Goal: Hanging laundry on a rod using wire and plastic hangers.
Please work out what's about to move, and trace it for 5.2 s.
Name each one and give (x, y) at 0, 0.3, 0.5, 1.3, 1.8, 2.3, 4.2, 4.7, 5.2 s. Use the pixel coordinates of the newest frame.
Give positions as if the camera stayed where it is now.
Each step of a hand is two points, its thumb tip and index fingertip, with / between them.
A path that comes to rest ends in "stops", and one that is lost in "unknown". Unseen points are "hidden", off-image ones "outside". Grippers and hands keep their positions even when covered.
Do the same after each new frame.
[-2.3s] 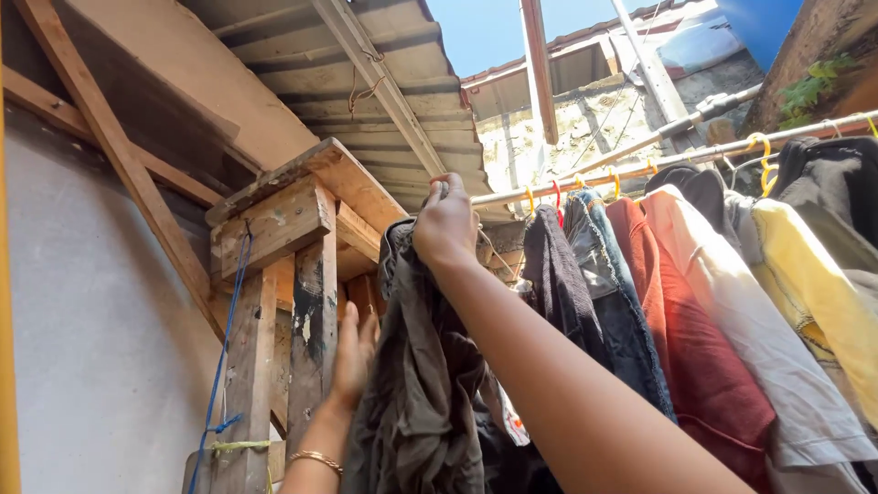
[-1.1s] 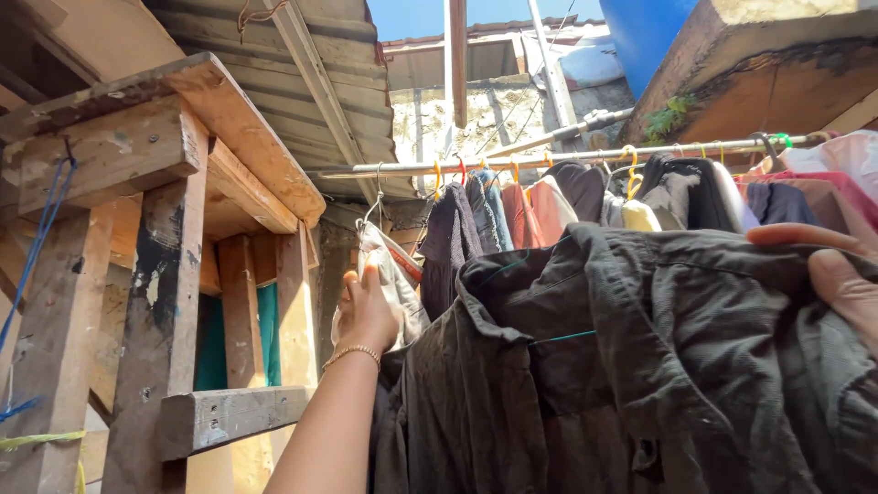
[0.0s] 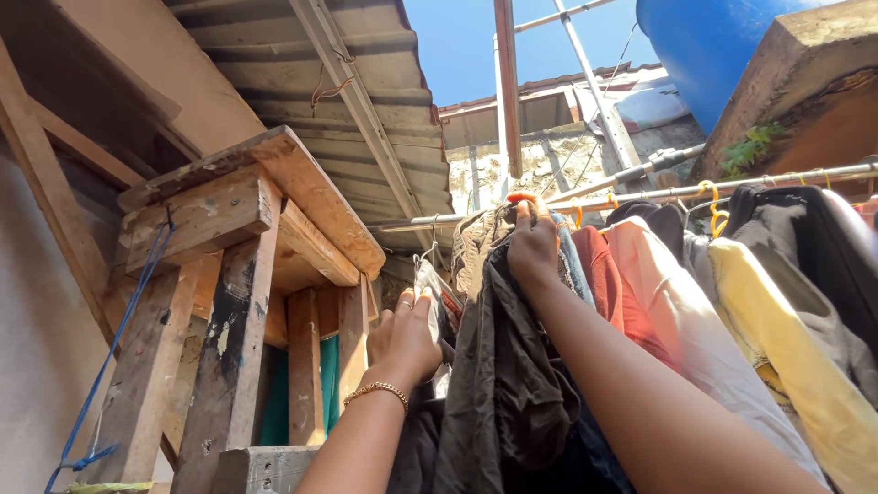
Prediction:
dark olive shirt on a teal hanger: (505, 364) (490, 359) (488, 365) (462, 380) (462, 380) (462, 380) hidden hidden hidden
left hand: (428, 341)/(423, 294) (445, 272)/(427, 238) (453, 270)/(439, 245) (452, 303)/(422, 274) (442, 396)/(419, 346) outside/(450, 479) unknown
right hand: (521, 203)/(512, 201) (496, 212)/(490, 209) (480, 228)/(481, 217) (446, 344)/(482, 264) outside outside unknown

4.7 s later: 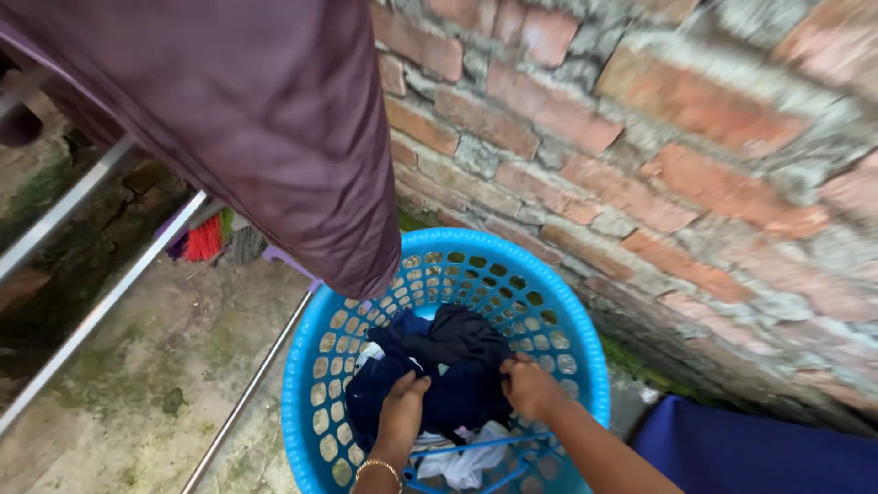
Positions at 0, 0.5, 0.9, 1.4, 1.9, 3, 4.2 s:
black drawstring pants: (464, 343) (459, 340) (457, 332) (512, 357) (854, 13) outside outside
left hand: (425, 379)/(414, 374) (436, 375)/(425, 370) (458, 378)/(434, 352) (480, 383)/(439, 286) (414, 289)/(477, 287) (225, 397)/(3, 401) unknown
right hand: (507, 382)/(503, 371) (493, 380)/(492, 366) (492, 358)/(488, 344) (646, 228)/(603, 214) unknown

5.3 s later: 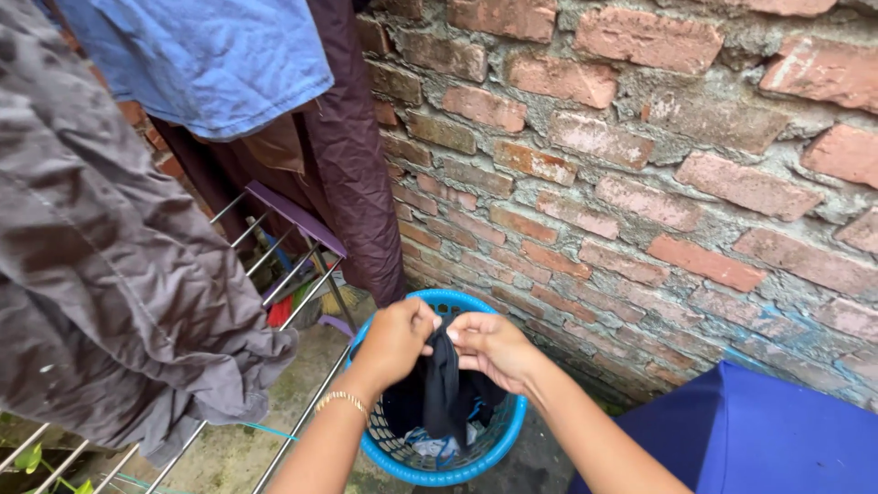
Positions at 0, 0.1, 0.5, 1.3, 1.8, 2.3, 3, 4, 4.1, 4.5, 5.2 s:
black drawstring pants: (439, 384) (440, 382) (440, 368) (454, 360) (449, 423) (467, 381) (419, 424) (413, 404) (416, 407) (428, 425) (410, 469)
left hand: (436, 318)/(435, 326) (439, 309)/(436, 313) (432, 306)/(426, 293) (396, 335)/(398, 335) (439, 375)/(425, 373) (448, 371)/(438, 349) (356, 443)/(350, 413) (306, 430)/(319, 407) (315, 437)/(324, 417) outside outside
right hand: (454, 330)/(452, 333) (456, 326)/(451, 329) (479, 330)/(476, 335) (522, 313)/(513, 314) (467, 425)/(464, 427) (475, 414)/(487, 399) (439, 354)/(420, 330) (508, 316)/(489, 313) (507, 317)/(490, 315) (479, 348)/(486, 343) outside

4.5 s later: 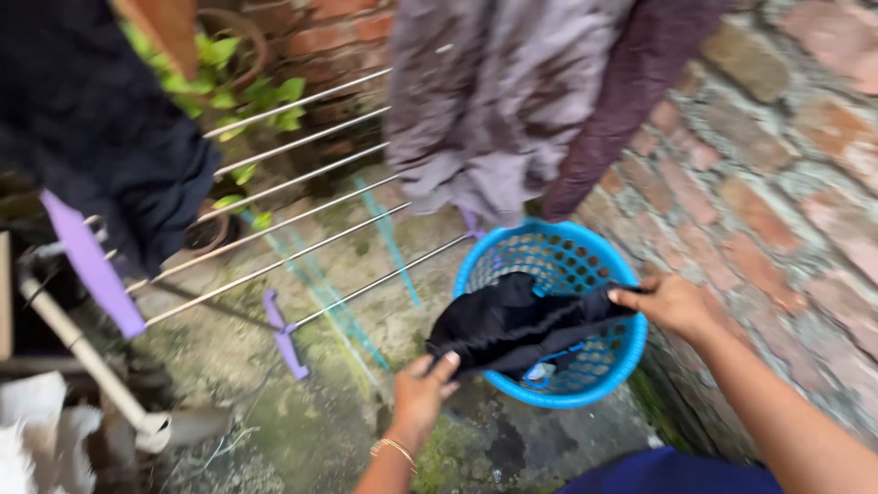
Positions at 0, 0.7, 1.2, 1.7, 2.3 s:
black drawstring pants: (521, 329) (485, 352) (481, 344) (488, 337) (494, 337)
white wire hanger: hidden (337, 305) (337, 305) (344, 302) (356, 299)
left hand: (448, 353)/(445, 352) (420, 386)/(420, 386) (418, 392)/(409, 391) (435, 395)/(427, 389) (440, 398)/(434, 399)
right hand: (611, 297)/(619, 297) (353, 325)/(349, 324) (330, 309)/(339, 297) (343, 303)/(346, 305) (355, 302)/(352, 285)

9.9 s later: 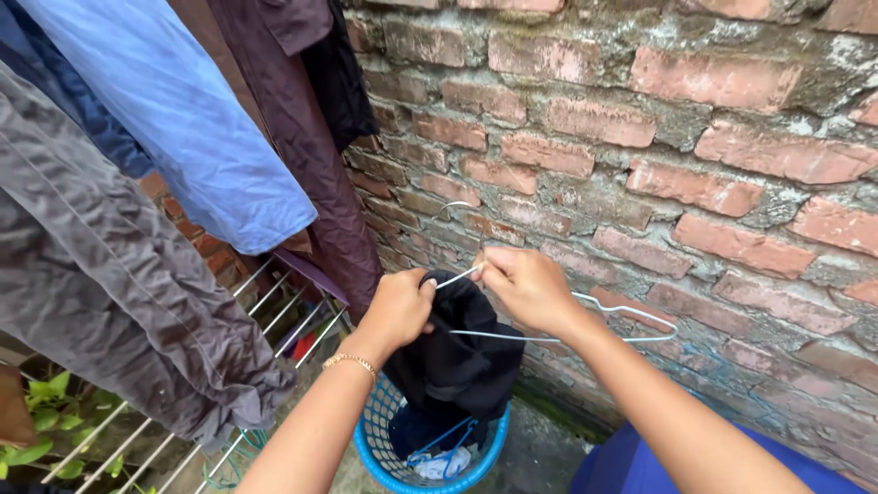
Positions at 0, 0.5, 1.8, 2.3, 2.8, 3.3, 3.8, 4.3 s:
black drawstring pants: (456, 357) (418, 309) (403, 277) (382, 277) (374, 257) (364, 234) (393, 240) (419, 218)
white wire hanger: (508, 302) (507, 172) (358, 148) (359, 111) (336, 78) (327, 31) (417, 60) (421, 9)
left hand: (433, 278)/(429, 283) (428, 175)/(413, 173) (278, 180)/(270, 171) (278, 153)/(267, 143) (245, 114)/(225, 98) (221, 69)/(198, 44) (315, 98)/(293, 85) (316, 48)/(296, 42)
right hand: (482, 272)/(479, 277) (513, 313)/(505, 281) (600, 217)/(609, 200) (549, 195)/(567, 176) (579, 172)/(603, 161) (596, 196)/(665, 155) (564, 129)/(567, 81) (558, 103)/(537, 109)

